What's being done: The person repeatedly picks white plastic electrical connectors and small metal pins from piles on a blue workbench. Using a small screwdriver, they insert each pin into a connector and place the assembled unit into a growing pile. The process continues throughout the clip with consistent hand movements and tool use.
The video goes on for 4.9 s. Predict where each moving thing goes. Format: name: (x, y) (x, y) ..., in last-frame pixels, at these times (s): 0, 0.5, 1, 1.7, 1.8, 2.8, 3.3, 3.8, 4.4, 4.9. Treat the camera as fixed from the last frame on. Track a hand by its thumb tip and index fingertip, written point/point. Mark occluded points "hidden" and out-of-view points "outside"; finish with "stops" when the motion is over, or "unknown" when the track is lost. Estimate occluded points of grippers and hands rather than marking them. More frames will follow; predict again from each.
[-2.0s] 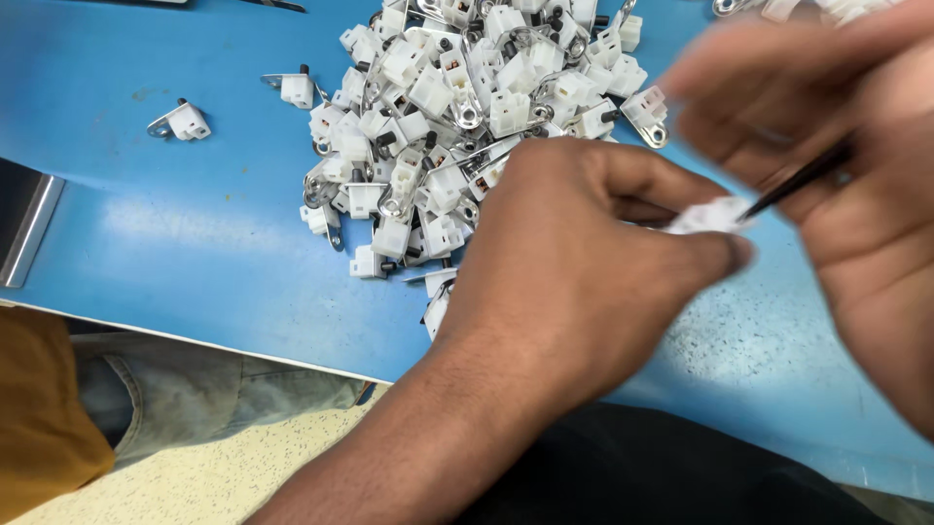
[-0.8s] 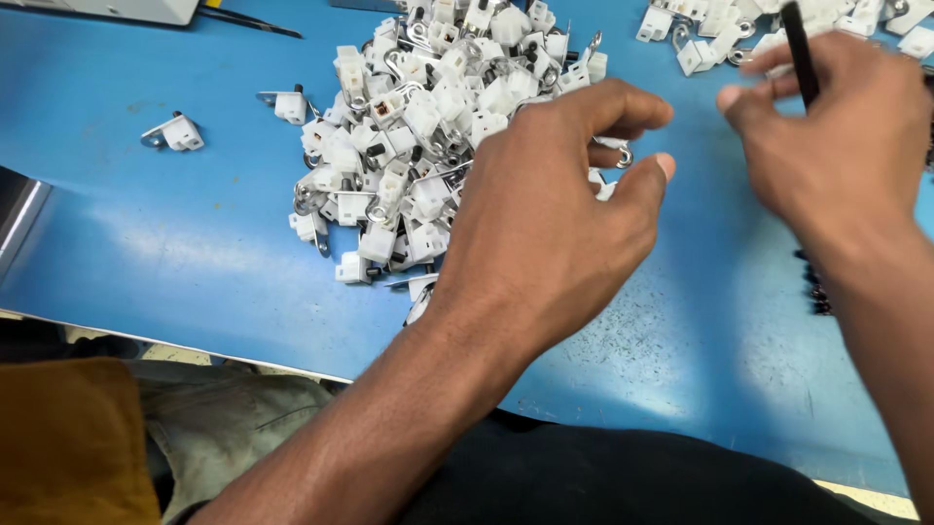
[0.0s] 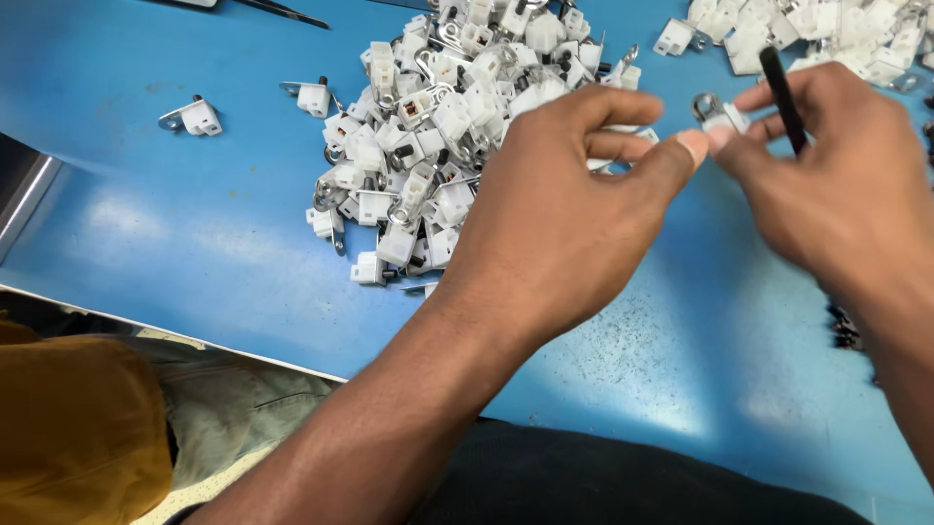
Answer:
black tweezers: (784, 99) (887, 265) (852, 255) (892, 193) (877, 204) (847, 229) (798, 262) (863, 298) (897, 317) (857, 315)
white connector with metal tab: (719, 117) (684, 305) (669, 299) (673, 304) (671, 308) (716, 285) (719, 268) (435, 65) (449, 86) (449, 86)
white connector with metal tab: hidden hidden hidden hidden hidden hidden hidden (674, 36) (708, 368) (703, 319)
small black pin with copper contact: hidden (835, 283) (770, 260) (709, 257) (707, 271) (747, 278) hidden hidden hidden hidden
small black pin with copper contact: hidden hidden hidden hidden hidden hidden hidden hidden (815, 340) (793, 320)
left hand: (687, 152)/(642, 123) (702, 335)/(678, 310) (710, 326)/(690, 298) (714, 331)/(694, 301) (716, 328)/(695, 298) (729, 321)/(697, 296) (741, 287)/(707, 259) (480, 77)/(457, 32) (764, 403)/(709, 360) (747, 367)/(697, 328)
right hand: (709, 143)/(760, 107) (821, 303)/(839, 292) (779, 280)/(793, 265) (722, 280)/(747, 259) (716, 287)/(738, 261) outside/(811, 111) (883, 173)/(726, 184) (663, 48)/(705, 47) (797, 350)/(799, 322) (800, 342)/(799, 314)

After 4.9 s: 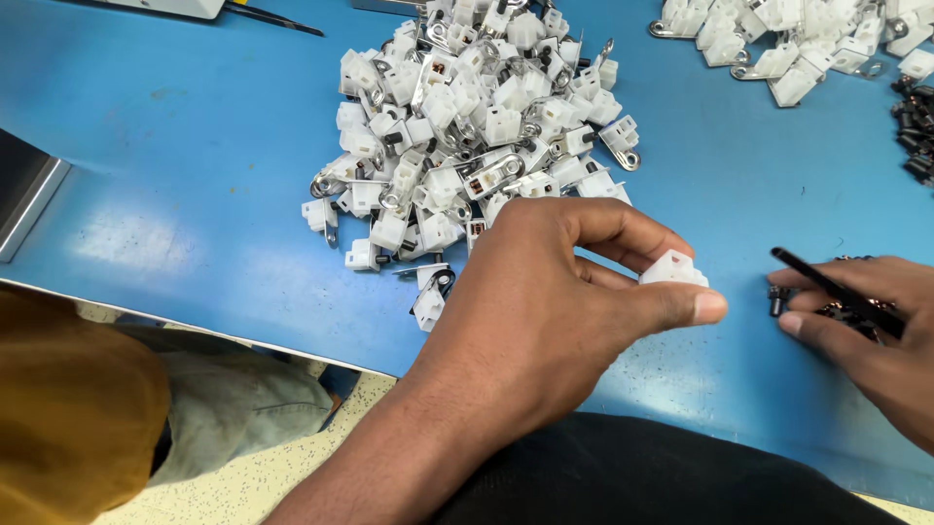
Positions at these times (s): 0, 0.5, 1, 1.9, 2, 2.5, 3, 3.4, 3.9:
black tweezers: (838, 290) (931, 162) (871, 226) (812, 208) (807, 207) (787, 201) (879, 224) (865, 217) (790, 267)
white connector with metal tab: (673, 273) (697, 245) (687, 218) (584, 137) (489, 59) (444, 67) stops
white connector with metal tab: hidden hidden hidden hidden hidden (684, 244) (660, 287) (645, 282) (645, 287)
small black pin with copper contact: (778, 299) (751, 211) (697, 210) hidden hidden hidden hidden hidden hidden
left hand: (713, 311)/(671, 287) (729, 278)/(691, 268) (726, 246)/(693, 238) (612, 158)/(600, 128) (522, 74)/(509, 38) (664, 256)/(643, 222) (697, 321)/(671, 308) (683, 312)/(659, 301) (697, 317)/(674, 298)
right hand: (785, 319)/(784, 294) (761, 200)/(762, 193) (833, 66)/(751, 82) (803, 175)/(797, 135) (804, 115)/(819, 99) (733, 262)/(722, 252) (889, 255)/(848, 244) (840, 265)/(807, 247) (755, 302)/(761, 287)

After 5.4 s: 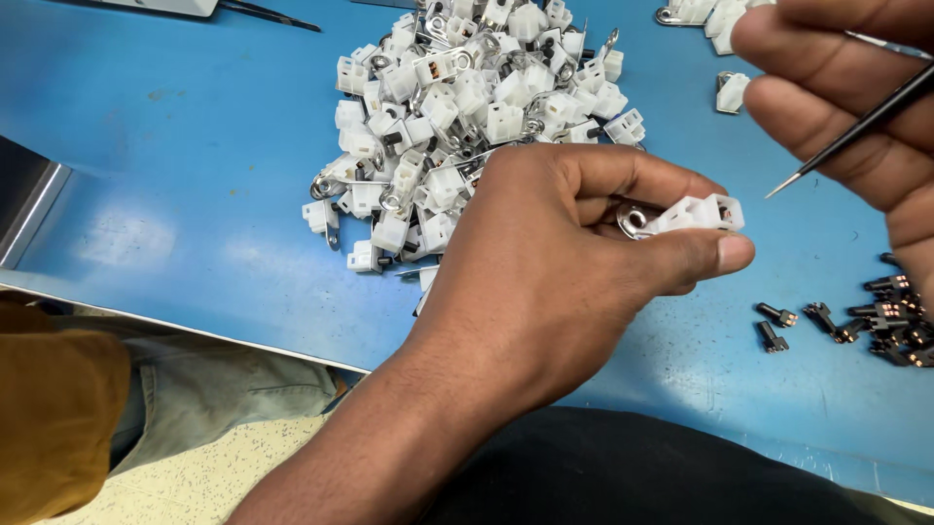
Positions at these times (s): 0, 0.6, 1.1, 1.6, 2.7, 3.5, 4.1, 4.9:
black tweezers: (858, 130) (821, 147) (805, 70) (859, 331) (838, 192) (806, 143) (805, 82) (928, 211)
white connector with metal tab: (689, 217) (633, 194) hidden hidden hidden hidden hidden hidden
white connector with metal tab: (731, 92) (731, 92) (723, 106) (642, 310) (689, 247) (610, 145) hidden hidden
white connector with metal tab: hidden hidden hidden hidden hidden hidden (728, 138) (683, 276)
small black pin with copper contact: (771, 337) (771, 337) (771, 337) (769, 334) (729, 244) hidden hidden hidden
small black pin with copper contact: (776, 314) (776, 314) (776, 314) (776, 314) (776, 314) (776, 314) (776, 314) (771, 261)
left hand: (737, 252)/(710, 228) (663, 219)/(653, 179) (534, 128)/(557, 42) (682, 334)/(663, 297) (722, 275)/(700, 239) (640, 172)/(623, 135) (618, 169)/(610, 70) (692, 302)/(688, 271)
right hand: (895, 63)/(805, 34) (855, 97)/(806, 112) (728, 150)/(739, 137) (771, 357)/(805, 342) (903, 119)/(861, 100) (841, 62)/(820, 60) (731, 163)/(737, 163) (777, 296)/(802, 276)

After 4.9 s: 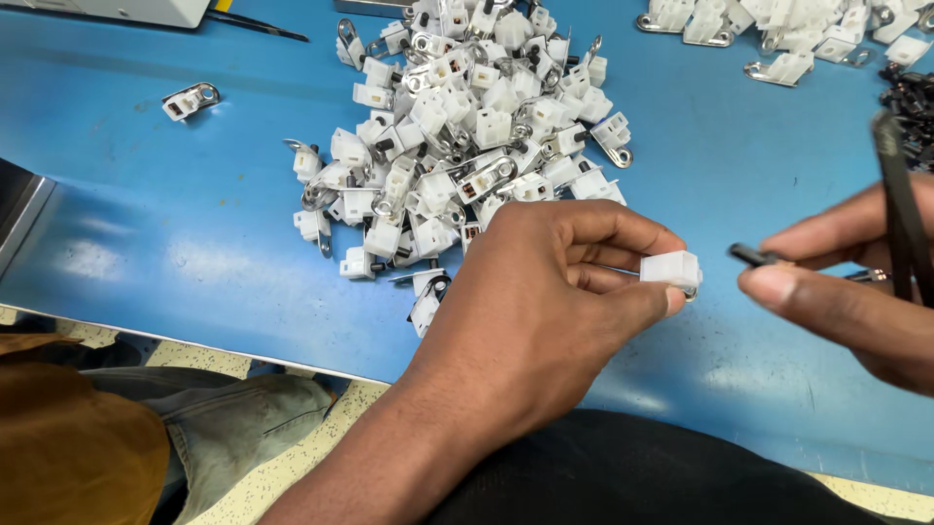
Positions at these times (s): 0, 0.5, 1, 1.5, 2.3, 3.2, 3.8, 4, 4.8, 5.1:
black tweezers: (902, 204) (800, 199) (751, 136) (763, 179) (797, 173) (778, 161) (769, 156) (813, 254) (842, 305) (857, 399)
white connector with metal tab: (671, 271) (679, 286) (681, 273) (678, 243) (689, 222) (532, 112) hidden hidden hidden hidden
white connector with metal tab: (784, 69) (784, 69) (784, 69) (784, 69) (784, 69) (784, 69) (692, 193) (651, 291) (582, 332) (561, 352)
small black pin with copper contact: (756, 257) (717, 277) (690, 268) (690, 233) (702, 210) hidden hidden hidden hidden hidden
left hand: (681, 296)/(676, 266) (684, 312)/(677, 274) (693, 299)/(677, 264) (698, 267)/(679, 248) (715, 243)/(683, 226) (538, 135)/(531, 107) (681, 241)/(643, 188) (700, 306)/(674, 290) (632, 355)/(615, 348) (626, 373)/(617, 353)
right hand: (763, 291)/(785, 270) (709, 303)/(744, 277) (761, 192)/(743, 191) (810, 101)/(690, 112) (899, 94)/(746, 128) (805, 93)/(800, 84) (716, 228)/(732, 194) (747, 303)/(758, 273) (676, 314)/(693, 292) (827, 327)/(756, 281)

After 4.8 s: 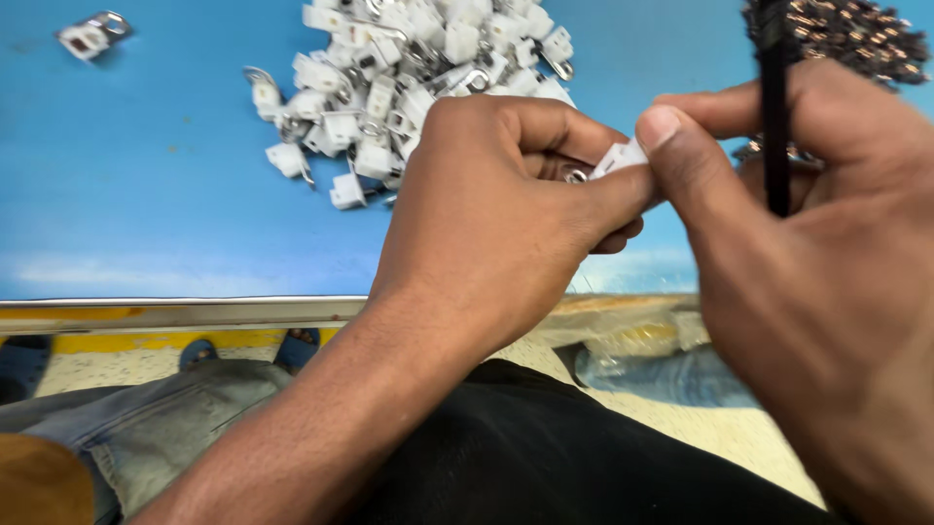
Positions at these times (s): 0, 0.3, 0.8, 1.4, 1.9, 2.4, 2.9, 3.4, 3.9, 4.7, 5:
black tweezers: (773, 109) (784, 167) (844, 83) outside (646, 15) (838, 147) (793, 61) (666, 22) outside (803, 65) (761, 29)
white connector with metal tab: (616, 163) (596, 194) (793, 152) outside hidden hidden hidden hidden hidden hidden hidden
white connector with metal tab: hidden hidden hidden hidden (591, 70) (597, 164) (580, 179) (567, 170) (616, 145) (646, 136) (667, 116)
small black pin with copper contact: hidden (621, 181) (741, 141) hidden hidden hidden hidden hidden hidden hidden hidden
bunch of small black pins: hidden hidden hidden (763, 171) (763, 171) (763, 171) (664, 130) (681, 133) stops
small black pin with copper contact: hidden hidden hidden hidden hidden hidden hidden hidden (638, 55) (649, 128) (673, 108)
left hand: (649, 174)/(624, 187) (637, 199)/(619, 197) (769, 167)/(722, 165) (426, 9)/outside (578, 129)/(531, 91) (655, 170)/(641, 185) (636, 188)/(606, 186) (623, 183)/(581, 193) (674, 154)/(627, 147) (696, 159)/(653, 142) (717, 136)/(677, 129)
right hand: (673, 142)/(674, 134) (770, 120)/(716, 114) outside outside (624, 72)/(609, 77) (813, 188)/(806, 157) (775, 123)/(751, 82) (647, 72)/(662, 56) (637, 47)/(641, 31) outside outside

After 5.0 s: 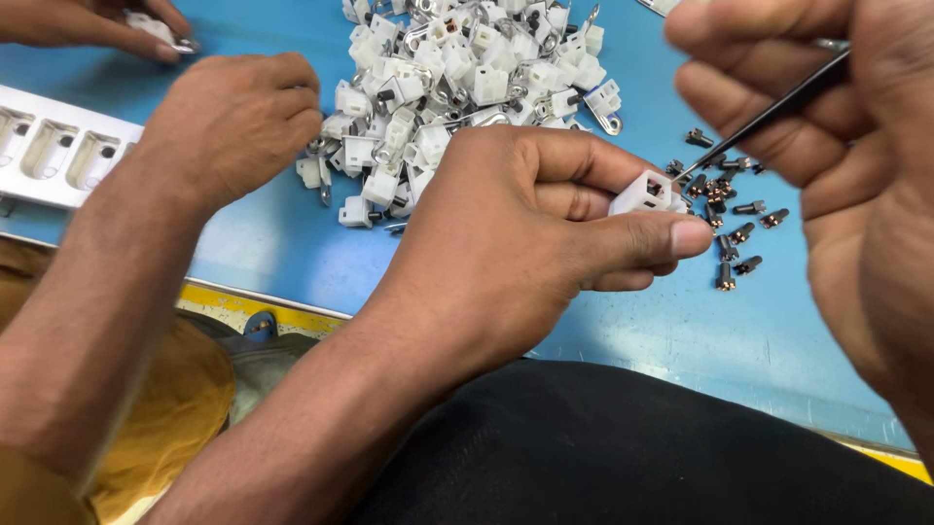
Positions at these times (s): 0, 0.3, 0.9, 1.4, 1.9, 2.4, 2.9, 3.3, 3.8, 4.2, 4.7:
black tweezers: (771, 114) (809, 66) (727, 102) outside outside (864, 107) (854, 74) (792, 65) (799, 103) (806, 135) (695, 123)
white connector with metal tab: (648, 197) (665, 180) hidden hidden hidden hidden hidden hidden hidden hidden hidden
white connector with metal tab: hidden hidden hidden hidden (741, 85) (682, 163) (724, 149) (490, 51) hidden hidden hidden
small black pin with copper contact: hidden hidden hidden (842, 239) (763, 68) (710, 157) hidden hidden hidden hidden hidden
left hand: (692, 231)/(668, 212) (713, 211)/(680, 211) unknown
right hand: outside/(731, 49) (794, 39)/(691, 83) (709, 151)/(725, 143) (856, 222)/(851, 239) (832, 83)/(828, 94) (858, 76)/(774, 83) outside/(762, 6) (762, 46)/(751, 38) outside (721, 197)/(726, 182) (701, 158)/(696, 144)

